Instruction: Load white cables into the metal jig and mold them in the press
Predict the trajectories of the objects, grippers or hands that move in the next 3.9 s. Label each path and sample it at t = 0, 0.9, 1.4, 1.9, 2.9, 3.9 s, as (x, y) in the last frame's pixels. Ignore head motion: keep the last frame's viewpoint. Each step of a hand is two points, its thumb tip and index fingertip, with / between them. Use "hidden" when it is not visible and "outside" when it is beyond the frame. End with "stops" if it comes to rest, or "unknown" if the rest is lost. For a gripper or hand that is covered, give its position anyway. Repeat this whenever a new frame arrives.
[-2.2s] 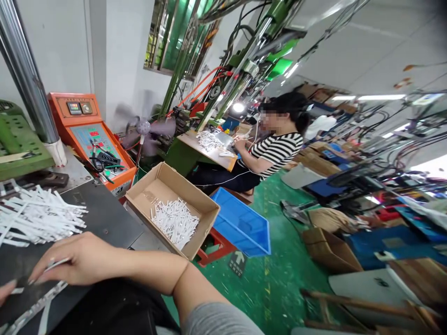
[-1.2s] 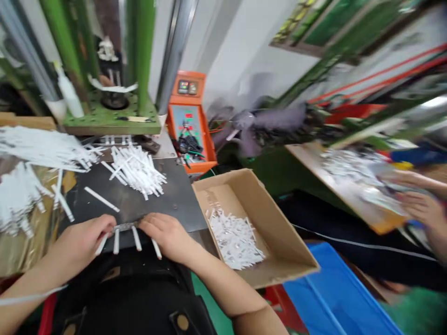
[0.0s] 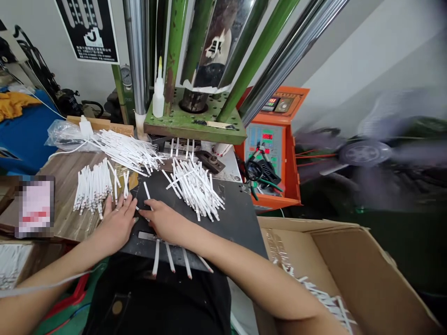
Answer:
slotted metal jig bar: (163, 239) (163, 239) (163, 239) (163, 239) (163, 239) (183, 238)
slotted metal jig bar: (182, 145) (181, 143) (200, 180) (212, 230) stops
set of short white cables: (182, 148) (180, 149) (198, 184) (231, 153) (212, 219) (312, 243)
right hand: (152, 223)/(140, 215) (202, 125)/(198, 120) (204, 187)/(204, 175) (218, 156)/(217, 166) (219, 226)/(212, 217) (285, 240)/(283, 238)

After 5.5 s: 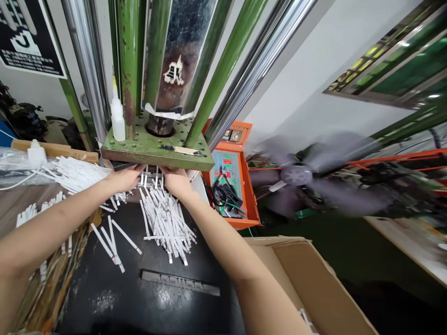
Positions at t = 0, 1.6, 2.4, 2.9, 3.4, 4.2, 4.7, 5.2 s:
slotted metal jig bar: (152, 173) (152, 188) stops
slotted metal jig bar: (180, 282) (180, 282) (137, 300) (135, 305) (146, 304) (137, 303) stops
set of short white cables: (152, 179) (151, 191) stops
set of short white cables: (115, 241) (115, 241) (112, 253) (126, 264) (153, 325) (155, 327) outside outside
right hand: (166, 171)/(158, 163) (202, 326)/(197, 316) (133, 283)/(140, 259) (152, 277)/(147, 280) (159, 313)/(153, 318) (161, 314)/(155, 322) (158, 317)/(148, 322) (169, 323)/(154, 324)

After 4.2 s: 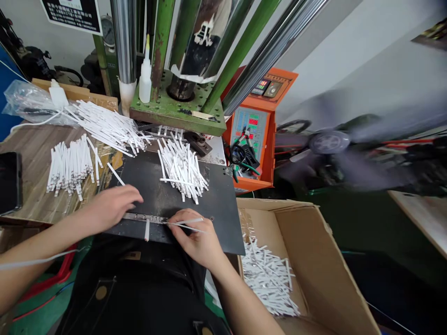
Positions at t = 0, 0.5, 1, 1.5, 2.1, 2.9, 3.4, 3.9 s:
slotted metal jig bar: (170, 132) (170, 132) (170, 132) (170, 132) (170, 132) (170, 132) (169, 119) (177, 125)
set of short white cables: (170, 134) (170, 134) (170, 134) (170, 134) (170, 134) (170, 134) (169, 122) (176, 128)
set of short white cables: (171, 224) (162, 236) (164, 232) (161, 233) stops
left hand: (134, 203)/(142, 203) (130, 191)/(131, 194) (128, 201)/(129, 194) (138, 218)/(139, 221) (85, 187)/(96, 179) (124, 204)/(135, 195) (141, 127)/(151, 118) (159, 134)/(161, 131)
right hand: (174, 222)/(169, 226) (170, 226)/(162, 229) (180, 229)/(168, 228) (179, 230)/(168, 229) (149, 188)/(145, 192) (144, 194)/(140, 190) (195, 119)/(191, 111) (196, 130)/(194, 127)

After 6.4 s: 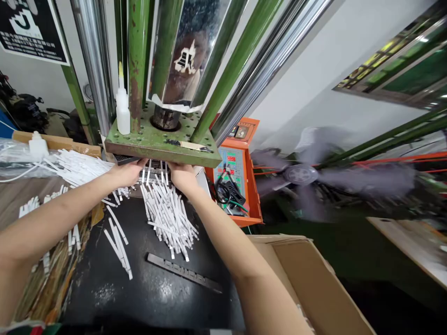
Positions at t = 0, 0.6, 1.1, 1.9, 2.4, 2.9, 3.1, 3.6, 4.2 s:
slotted metal jig bar: (184, 273) (184, 273) (184, 273) (185, 277) (145, 306) (140, 315) (142, 320) (142, 320) (141, 313)
slotted metal jig bar: (156, 167) (156, 189) stops
set of short white cables: (156, 173) (155, 198) stops
set of short white cables: (118, 242) (118, 242) (118, 242) (118, 242) (118, 242) (123, 249) (134, 251) (137, 244) (156, 310)
left hand: (142, 172)/(151, 159) (85, 322)/(105, 324) unknown
right hand: (172, 166)/(163, 157) outside (205, 310)/(205, 312) (208, 305)/(206, 288) (155, 294)/(156, 288) (142, 271)/(143, 276) (139, 271)/(142, 275) (143, 271)/(143, 266) (167, 323)/(157, 326)

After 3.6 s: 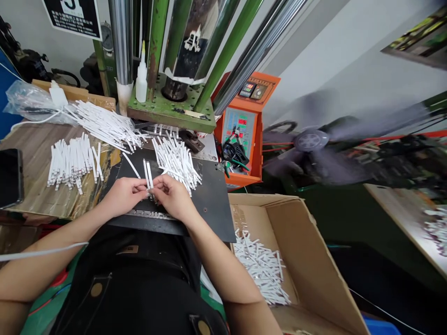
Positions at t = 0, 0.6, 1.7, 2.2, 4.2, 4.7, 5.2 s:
slotted metal jig bar: (166, 130) (166, 130) (166, 130) (166, 130) (162, 121) (185, 162) (192, 201)
set of short white cables: (166, 132) (166, 132) (166, 132) (166, 132) (162, 125) (191, 156) hidden
set of short white cables: (148, 176) (162, 216) (163, 224) (163, 229) (155, 228) stops
left hand: (148, 193)/(151, 195) (144, 210)/(150, 211) (115, 199)/(122, 202) (138, 214)/(140, 219) unknown
right hand: (153, 191)/(153, 188) (172, 218)/(164, 219) (176, 204)/(172, 206) (175, 220)/(167, 221) (184, 104)/(185, 101) (190, 169)/(185, 159) unknown

